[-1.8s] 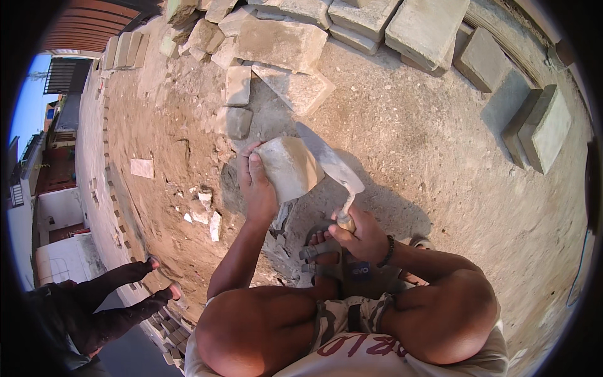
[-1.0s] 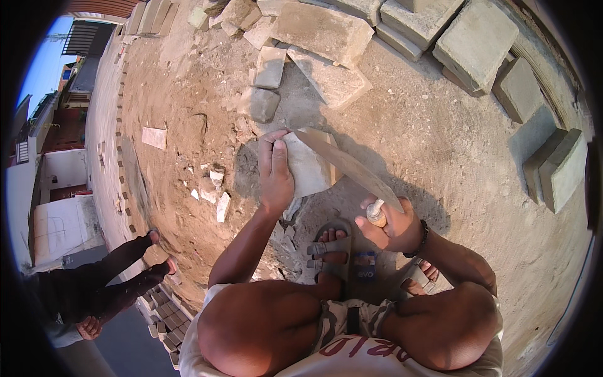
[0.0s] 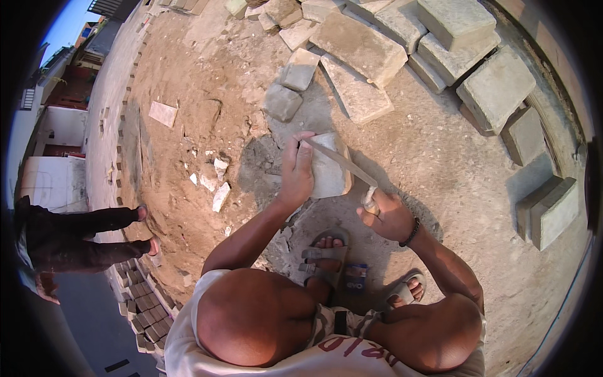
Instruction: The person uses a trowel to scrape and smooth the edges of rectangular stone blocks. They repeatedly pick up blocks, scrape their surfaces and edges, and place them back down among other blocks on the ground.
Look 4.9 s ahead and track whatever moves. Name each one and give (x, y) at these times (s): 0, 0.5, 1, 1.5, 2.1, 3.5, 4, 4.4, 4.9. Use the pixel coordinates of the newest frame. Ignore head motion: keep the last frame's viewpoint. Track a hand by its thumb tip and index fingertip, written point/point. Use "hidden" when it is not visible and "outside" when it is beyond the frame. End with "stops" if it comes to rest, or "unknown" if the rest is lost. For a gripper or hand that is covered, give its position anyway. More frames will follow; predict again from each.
steel trowel with wooden handle: (356, 174) (368, 204) (377, 175) (385, 173) (377, 171) (393, 144) (398, 181) (413, 216) (464, 275)
pale rectangular stone block: (329, 166) (325, 163) (329, 164) (319, 166) (281, 162) (306, 191) (347, 207) (363, 218) (538, 241)
left hand: (306, 143)/(314, 138) (302, 140)/(310, 137) (305, 143)/(305, 133) (314, 193)/(310, 150) (253, 173)/(260, 165) (277, 206)/(298, 193) (317, 257)/(327, 196) (339, 264)/(352, 201) (518, 266)/(547, 220)
right hand: (365, 207)/(371, 194) (361, 219)/(364, 197) (369, 213)/(372, 202) (373, 211)/(374, 207) (369, 216)/(375, 208) (389, 189)/(393, 181) (416, 228)/(414, 211) (414, 256)/(414, 244) (438, 294)/(440, 287)

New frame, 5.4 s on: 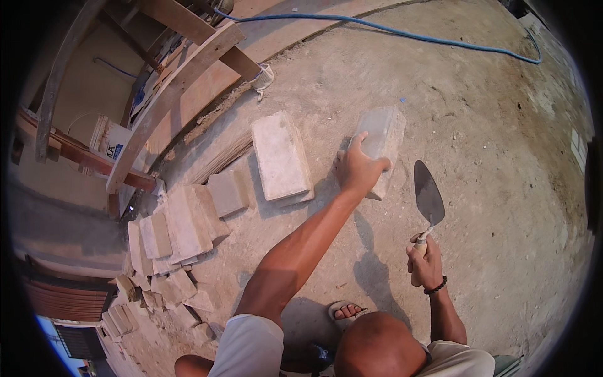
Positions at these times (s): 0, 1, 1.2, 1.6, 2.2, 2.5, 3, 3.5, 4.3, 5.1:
steel trowel with wooden handle: (430, 207) (337, 243) (320, 247) (318, 259) (306, 259) (277, 277) (302, 270) (372, 251) (393, 281) (438, 263)
pale rectangular stone block: (379, 146) (337, 124) stops
tan mortar-stained stone block: (206, 274) (206, 274) (206, 274) (192, 282) (209, 324) (242, 315) (250, 318) (280, 278) (398, 252) (405, 272)
left hand: (384, 163)/(359, 135) (180, 332)/(165, 320) (194, 337)/(176, 320) (192, 293)/(191, 271) (180, 320)/(165, 316) (211, 321)/(190, 311) (235, 330)/(209, 306) (281, 306)/(275, 275) (387, 280)/(367, 251) (389, 298)/(374, 270)
right hand: (408, 248)/(412, 243) (347, 281)/(349, 274) (335, 281)/(335, 275) (333, 293)/(332, 285) (326, 286)/(325, 279) (302, 303)/(298, 292) (318, 300)/(324, 291) (363, 287)/(371, 282) (403, 313)/(415, 305) (431, 295)/(435, 299)

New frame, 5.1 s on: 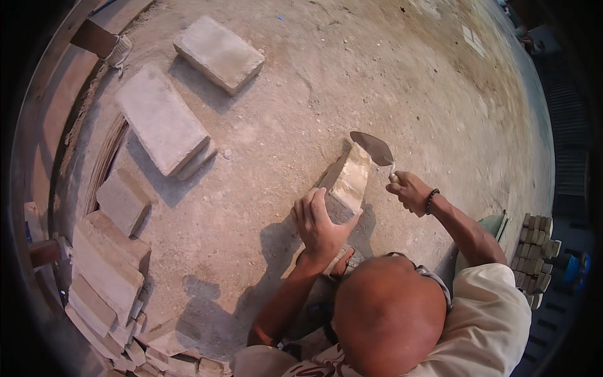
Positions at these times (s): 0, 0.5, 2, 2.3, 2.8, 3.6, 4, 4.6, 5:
steel trowel with wooden handle: (379, 156) (362, 171) (379, 150) (394, 171) (386, 157) (346, 204) (329, 211) (366, 169) (354, 183)
tan mortar-stained stone block: (345, 182) (332, 174) (331, 189) (336, 188) (335, 187) (331, 183) (325, 186) (319, 190) (327, 186)
left hand: (354, 211)/(325, 188) (340, 199)/(305, 175) (333, 216)/(298, 190) (343, 214)/(310, 187) (347, 204)/(311, 185) (330, 209)/(298, 189) (322, 218)/(288, 194) (304, 222)/(274, 181) (330, 206)/(313, 168)
right hand: (390, 187)/(395, 190) (373, 210)/(381, 199) (387, 188)/(396, 187) (397, 203)/(402, 208) (395, 204)/(406, 201) (370, 242)/(379, 230) (365, 235)/(373, 224) (372, 216)/(375, 218) (369, 216)/(369, 219)

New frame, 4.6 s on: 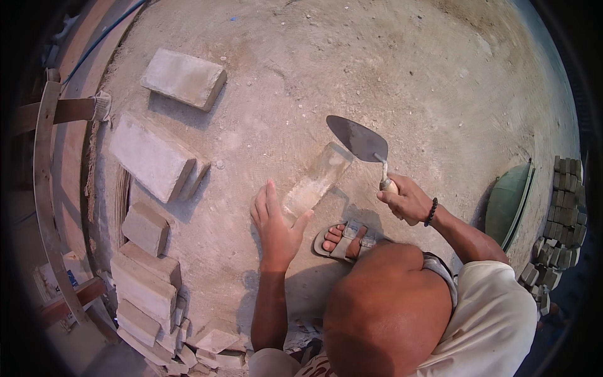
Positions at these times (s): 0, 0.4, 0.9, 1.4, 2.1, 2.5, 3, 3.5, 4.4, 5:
steel trowel with wooden handle: (366, 148) (359, 163) (356, 142) (380, 107) (352, 149) (360, 146) (351, 148) (362, 140) (350, 140) (313, 192)
tan mortar-stained stone block: (316, 182) (325, 176) (318, 179) (302, 172) (312, 179) (313, 183) (309, 188) (289, 213) (292, 181) (295, 158)
left hand: (309, 215)/(270, 182) (335, 194)/(309, 159) (337, 188)/(312, 156) (319, 199)/(264, 168) (313, 215)/(279, 187) (309, 222)/(275, 194) (303, 225)/(271, 200) (280, 245)/(242, 234) (293, 214)/(267, 184) (305, 211)/(257, 190)
right hand: (380, 198)/(386, 198) (379, 197)/(381, 199) (376, 187)/(376, 184) (394, 159)/(391, 157) (370, 190)/(373, 183) (373, 186)/(377, 184) (368, 189)/(374, 180) (371, 194)/(373, 190) (362, 185)/(367, 183) (354, 203)/(351, 189)

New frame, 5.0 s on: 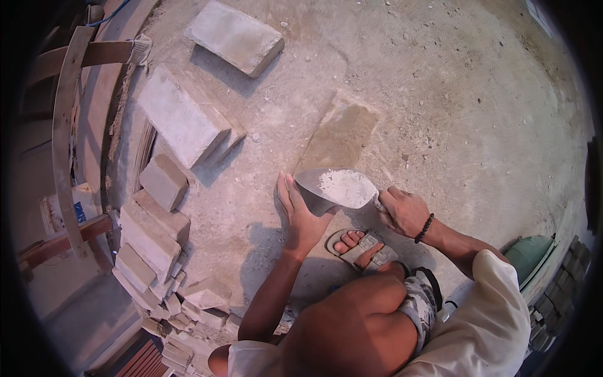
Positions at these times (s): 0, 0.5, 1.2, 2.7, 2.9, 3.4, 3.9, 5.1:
steel trowel with wooden handle: (345, 189) (369, 160) (376, 147) (385, 145) (405, 120) (413, 140) (419, 132) (402, 116)
tan mortar-stained stone block: (337, 151) (343, 145) (347, 143) (352, 142) (350, 141) (356, 131) (353, 131) (349, 132)
left hand: (331, 206)/(289, 173) (346, 188)/(317, 152) (357, 184)/(325, 144) (370, 179)/(324, 148) (371, 181)/(324, 146) (370, 161)/(316, 122) (341, 138)/(316, 113) (330, 144)/(312, 119)
right hand: (381, 215)/(384, 200) (389, 194)/(400, 187) (389, 193)/(394, 183) (395, 195)/(401, 188) (410, 196)/(413, 191) (414, 191)/(420, 189) (418, 189)/(425, 185) (411, 172)/(416, 163)

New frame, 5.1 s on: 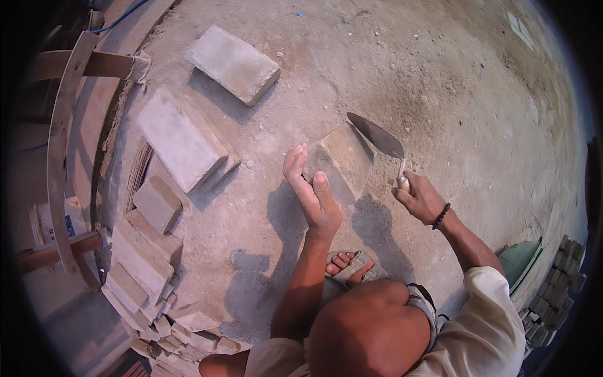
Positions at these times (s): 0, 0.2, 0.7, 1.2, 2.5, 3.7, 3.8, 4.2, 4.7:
steel trowel with wooden handle: (384, 143) (366, 193) (373, 125) (350, 173) (429, 136) (430, 155) (391, 169) (398, 154) (345, 190)
tan mortar-stained stone block: (337, 162) (335, 160) (334, 165) (334, 163) (367, 143) (352, 154) (345, 160) (342, 159) (329, 167)
left hand: (320, 173)/(303, 150) (314, 174)/(299, 152) (306, 188)/(289, 168) (305, 186)/(290, 169) (357, 146)/(335, 127) (337, 165)/(313, 142) (324, 173)/(301, 151) (314, 176)/(290, 154) (287, 193)/(276, 175)
right hand: (394, 195)/(399, 186) (379, 226)/(384, 215) (389, 172)/(394, 164) (366, 210)/(370, 198) (424, 189)/(428, 164) (416, 218)/(422, 208) (399, 223)/(409, 217) (403, 202)/(412, 197) (374, 227)/(383, 215)

